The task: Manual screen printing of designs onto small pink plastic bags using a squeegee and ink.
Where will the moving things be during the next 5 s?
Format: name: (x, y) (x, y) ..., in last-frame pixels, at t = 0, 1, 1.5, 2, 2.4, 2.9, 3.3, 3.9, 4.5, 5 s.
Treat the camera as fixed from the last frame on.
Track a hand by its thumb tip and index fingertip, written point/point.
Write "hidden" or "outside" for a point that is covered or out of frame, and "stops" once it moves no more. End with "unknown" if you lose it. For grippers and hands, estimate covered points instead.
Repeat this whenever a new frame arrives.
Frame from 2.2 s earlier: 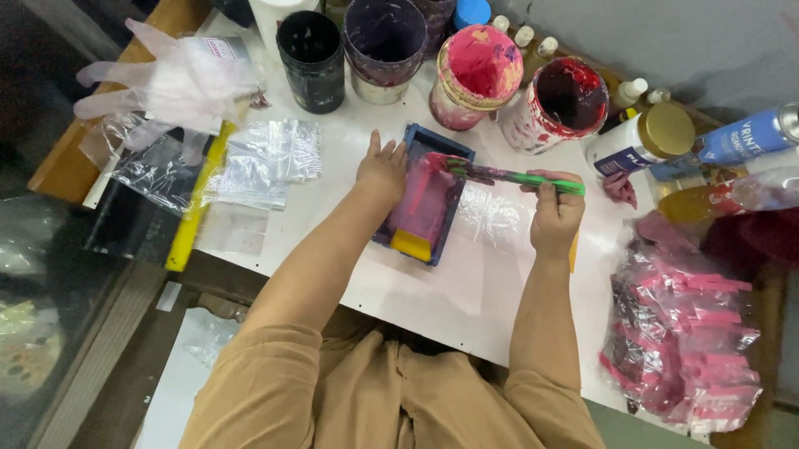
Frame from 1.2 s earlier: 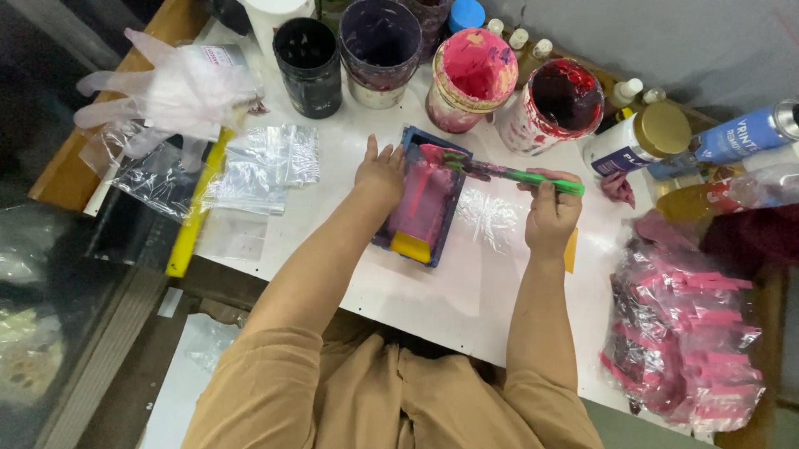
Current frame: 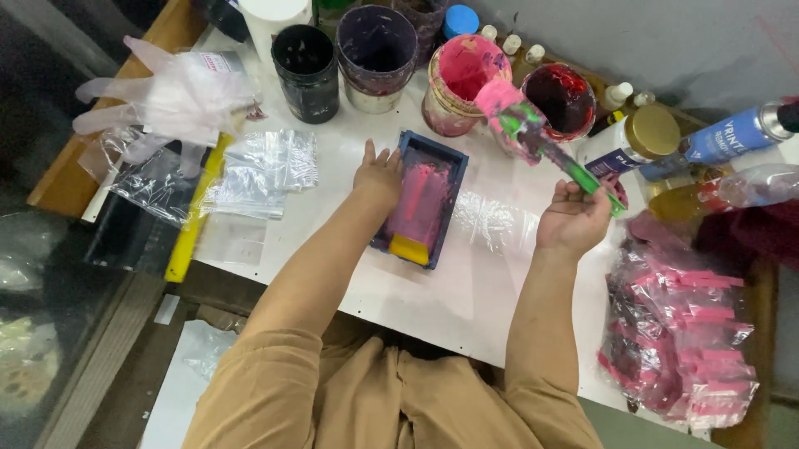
green-handled ink spatula: (549, 147) (512, 98) stops
small yellow squeegee: (409, 248) (409, 248) (421, 223) (449, 165) (439, 168) (437, 171) (437, 174) (419, 213) (436, 165) (431, 170)
left hand: (378, 192)/(401, 164) (370, 209)/(408, 165) (368, 216)/(405, 164) (367, 211)/(407, 165) (364, 211)/(407, 165) (362, 210)/(406, 164) (360, 212)/(406, 166) (361, 216)/(405, 165) (367, 207)/(405, 166) (366, 204)/(406, 168)
right hand: (600, 189)/(597, 186) (439, 247)/(446, 228) (433, 226)/(437, 224) (460, 173)/(460, 162) (449, 176)/(447, 167) (446, 177)/(443, 172) (444, 182)/(441, 173) (426, 219)/(419, 221) (443, 169)/(441, 167) (440, 171)/(435, 172)

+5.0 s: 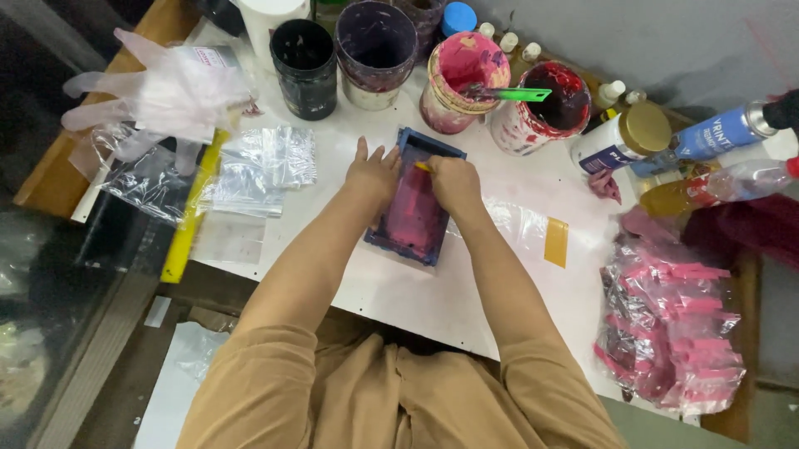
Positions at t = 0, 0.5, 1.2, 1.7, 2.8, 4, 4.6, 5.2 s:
small yellow squeegee: (426, 166) (410, 210) (430, 167) (427, 171) (403, 237) stops
left hand: (362, 200)/(401, 163) (363, 199)/(401, 162) (364, 201)/(400, 163) (363, 203)/(400, 162) (363, 200)/(402, 161) (399, 184)/(384, 166) (393, 180)/(386, 170) (389, 179)/(383, 170)
right hand: (434, 167)/(429, 168) (421, 213)/(414, 217) (436, 168)/(434, 157) (432, 173)/(430, 161) (404, 252)/(403, 241) (506, 213)/(527, 199) stops

